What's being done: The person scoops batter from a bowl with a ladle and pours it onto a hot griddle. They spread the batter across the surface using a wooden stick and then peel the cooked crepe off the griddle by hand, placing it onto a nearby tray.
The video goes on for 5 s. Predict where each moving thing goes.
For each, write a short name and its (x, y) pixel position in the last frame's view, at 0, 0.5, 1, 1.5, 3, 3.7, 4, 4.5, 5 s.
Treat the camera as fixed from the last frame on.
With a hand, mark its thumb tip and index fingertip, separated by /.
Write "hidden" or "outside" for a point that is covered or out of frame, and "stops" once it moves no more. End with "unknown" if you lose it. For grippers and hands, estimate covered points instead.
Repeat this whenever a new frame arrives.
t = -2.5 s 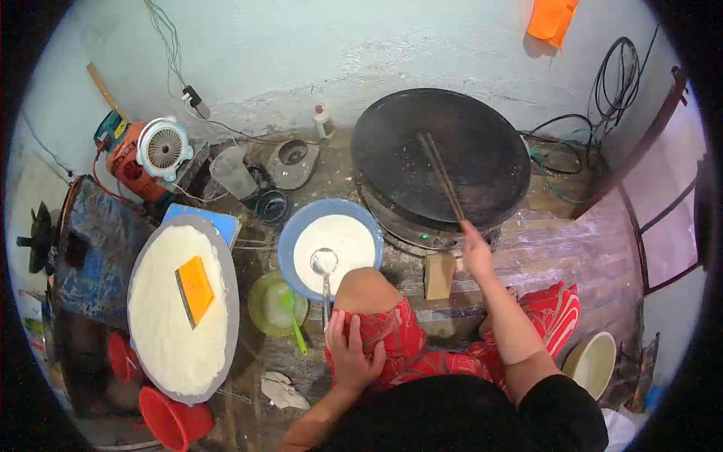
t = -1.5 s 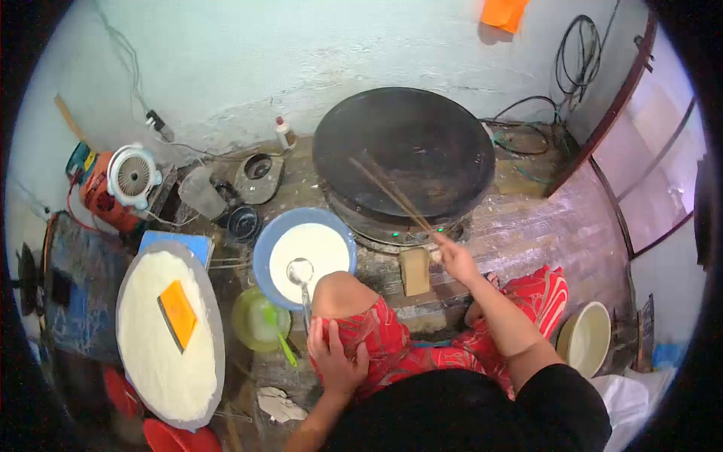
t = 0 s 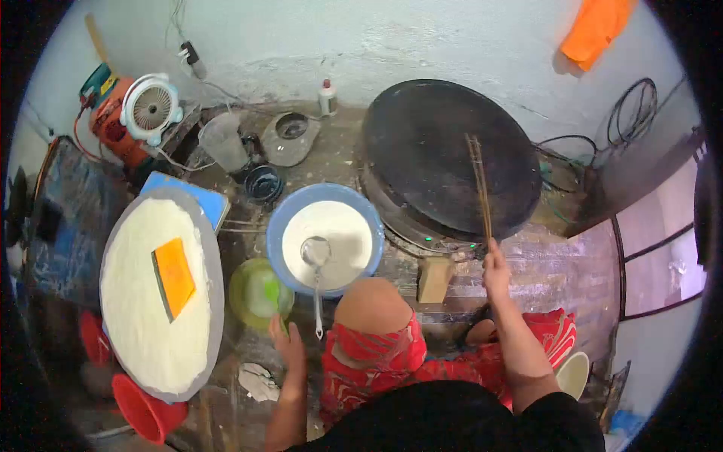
long wooden spreading stick: (482, 192) (305, 270) (277, 277) (276, 283) (283, 290) (282, 272) (298, 258) (332, 251) (343, 252)
green plastic brush: (275, 303) (276, 303) (280, 313) (276, 304) (278, 313) (264, 319) (279, 325) (281, 313) (279, 317)
left hand: (294, 325)/(280, 314) (292, 325)/(278, 321) (290, 341)/(287, 335) (287, 332)/(284, 330) (296, 337)/(299, 337) (275, 335)/(278, 339) (291, 346)/(295, 348) (295, 333)/(298, 335) (294, 339)/(298, 340)
right hand: (492, 257)/(493, 248) (350, 261)/(346, 260) (309, 267)/(309, 265) (307, 272)/(304, 271) (320, 277)/(309, 279) (320, 265)/(315, 258) (360, 267)/(352, 254) (403, 274)/(393, 260) (426, 286)/(417, 268)

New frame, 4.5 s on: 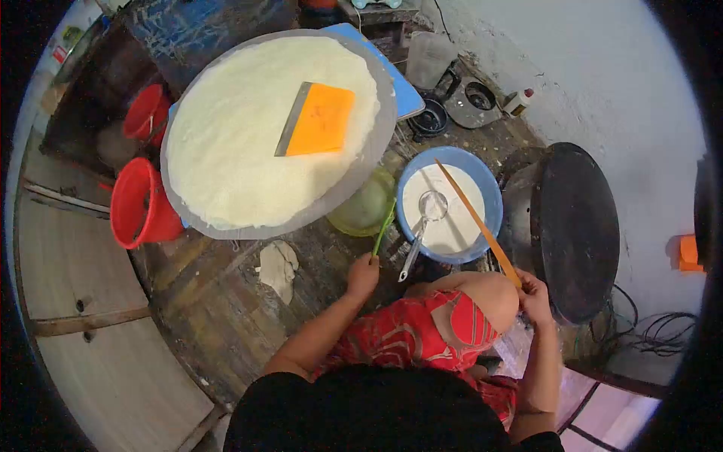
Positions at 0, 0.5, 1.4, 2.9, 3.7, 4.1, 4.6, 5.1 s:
long wooden spreading stick: (479, 223) (480, 230) (483, 234) (512, 280) (526, 276) (523, 275) (531, 278) (529, 279)
green plastic brush: (383, 231) (384, 236) (354, 226) (387, 218) (482, 240) stops
metal ladle: (420, 233) (420, 233) (420, 233) (420, 233) (448, 212) (432, 212) (457, 205) (445, 230)
left hand: (378, 256)/(375, 260) (374, 261)/(371, 264) (348, 247)/(343, 245) (367, 238)/(355, 234) (429, 245)/(427, 253) (416, 237)/(408, 235) (445, 227)/(438, 226) (429, 254)/(429, 259)
right hand: (514, 286)/(515, 270) (514, 307)/(517, 289) (511, 314)/(514, 300) (529, 345)/(531, 337) stops

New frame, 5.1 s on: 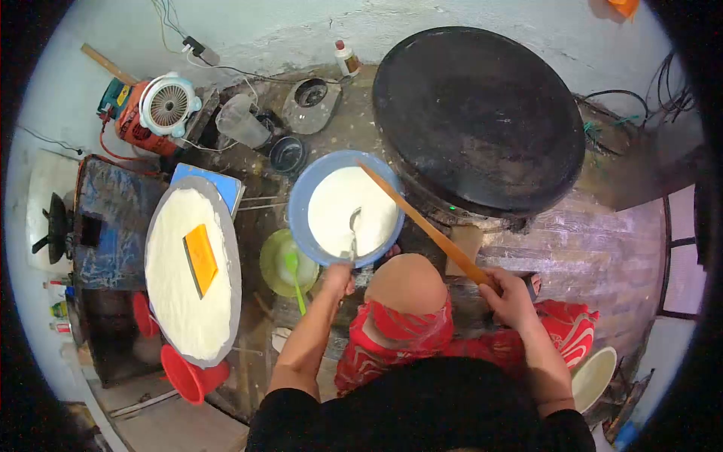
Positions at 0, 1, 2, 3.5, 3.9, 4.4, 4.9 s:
long wooden spreading stick: (429, 228) (424, 226) (421, 216) (498, 169) (478, 134) (454, 125) (449, 133)
metal ladle: (352, 237) (348, 236) (310, 224) (363, 106) (390, 102) (389, 105) (384, 63)
left hand: (352, 269)/(358, 271) (347, 267)/(343, 266) (303, 272)/(318, 263) (369, 136)/(369, 122) (407, 124)/(403, 113) (413, 142)/(400, 126) (383, 74)/(397, 64)
right hand: (484, 289)/(488, 271) (481, 286)/(484, 268) (478, 281)/(481, 266) (531, 257)/(528, 247) (529, 204)/(527, 173) (500, 174)/(493, 151) (511, 185)/(496, 156)

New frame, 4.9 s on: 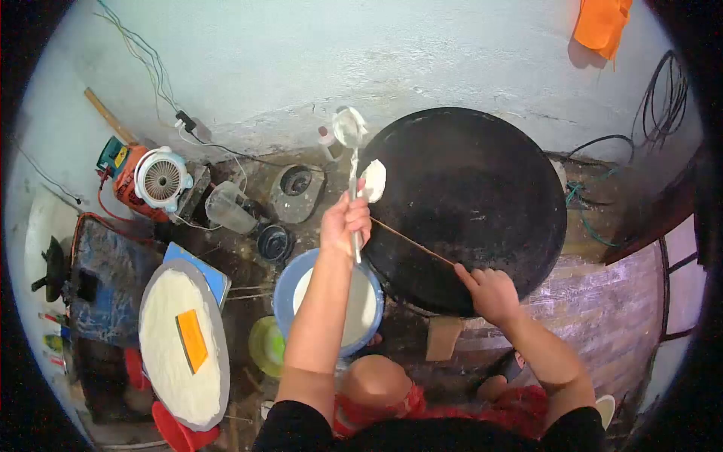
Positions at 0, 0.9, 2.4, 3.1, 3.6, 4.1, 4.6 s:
long wooden spreading stick: (418, 245) (423, 203) (416, 171) (438, 163) (492, 160) (474, 175) (501, 159)
metal ladle: (354, 175) (312, 312) (323, 319) stops
left hand: (350, 192)/(363, 181) (313, 335)/(320, 323) (323, 337)/(330, 328) (323, 335)/(331, 328) (321, 336)/(330, 329) (322, 335)/(329, 327) (314, 338)/(317, 341)
right hand: (480, 290)/(464, 265) (458, 242)/(453, 219) (448, 212)/(446, 192) (456, 207)/(460, 185) (502, 209)/(505, 186) (485, 235)/(494, 208) (506, 193)/(512, 178)

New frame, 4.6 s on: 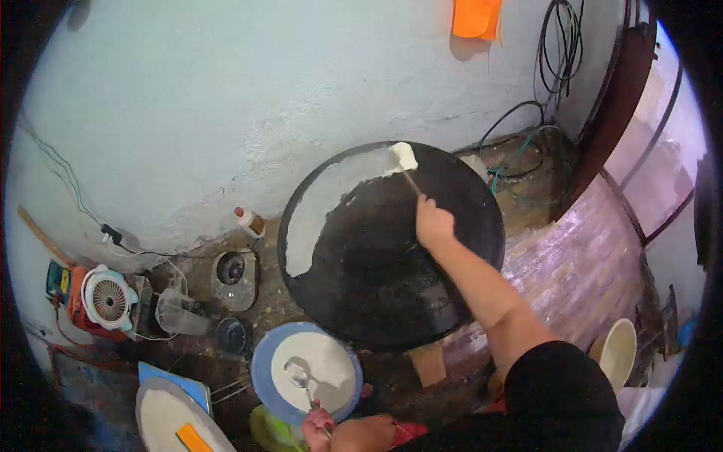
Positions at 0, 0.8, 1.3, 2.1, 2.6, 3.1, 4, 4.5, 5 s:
long wooden spreading stick: (412, 184) (453, 186) (445, 196) (404, 218) (422, 215) (382, 263) (403, 263) (390, 329) (318, 317)
metal ladle: (307, 391) (261, 404) (287, 397) (284, 397) (283, 397) (284, 401) (281, 406) (278, 413) (273, 411)
left hand: (310, 412)/(314, 414) (273, 426)/(272, 434) (294, 422)/(296, 429) (293, 419)/(302, 408) (290, 418)/(299, 408) (291, 420)/(299, 410) (288, 422)/(297, 414) (284, 428)/(293, 417) (280, 428)/(287, 420)
right hand: (429, 214)/(429, 198) (477, 200)/(468, 194) (466, 217)/(460, 212) (434, 234)/(428, 228) (450, 243)/(445, 234) (419, 273)/(412, 266) (441, 293)/(435, 284) (440, 384)/(431, 367) (344, 362)/(340, 332)

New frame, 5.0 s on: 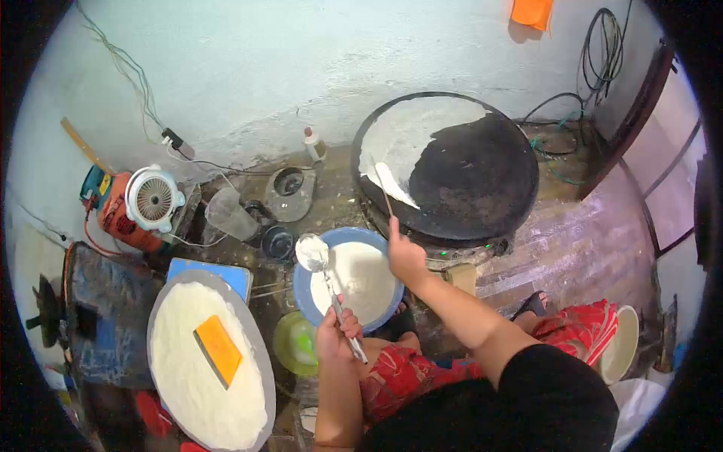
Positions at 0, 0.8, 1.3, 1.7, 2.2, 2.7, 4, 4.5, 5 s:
long wooden spreading stick: (387, 203) (406, 213) (442, 227) (460, 229) (458, 228) (494, 239) (543, 201) (536, 156) (527, 134)
metal ladle: (329, 287) (325, 291) (324, 292) (328, 291) (337, 288) (345, 284) (371, 258) (376, 247) (378, 240)
left hand: (330, 307)/(340, 298) (324, 310)/(337, 301) (325, 309)/(338, 300) (328, 306)/(340, 297) (334, 302)/(349, 295) (341, 299)/(355, 291) (368, 277)/(381, 269) (375, 266)/(386, 257) (377, 261)/(387, 253)
right hand: (401, 251)/(404, 220) (407, 271)/(417, 237) (440, 291)/(456, 257) (460, 297)/(470, 263) (478, 293)/(477, 261) (511, 280)/(509, 257) (564, 221)/(556, 208) (560, 176)/(551, 168) (540, 150)/(532, 140)

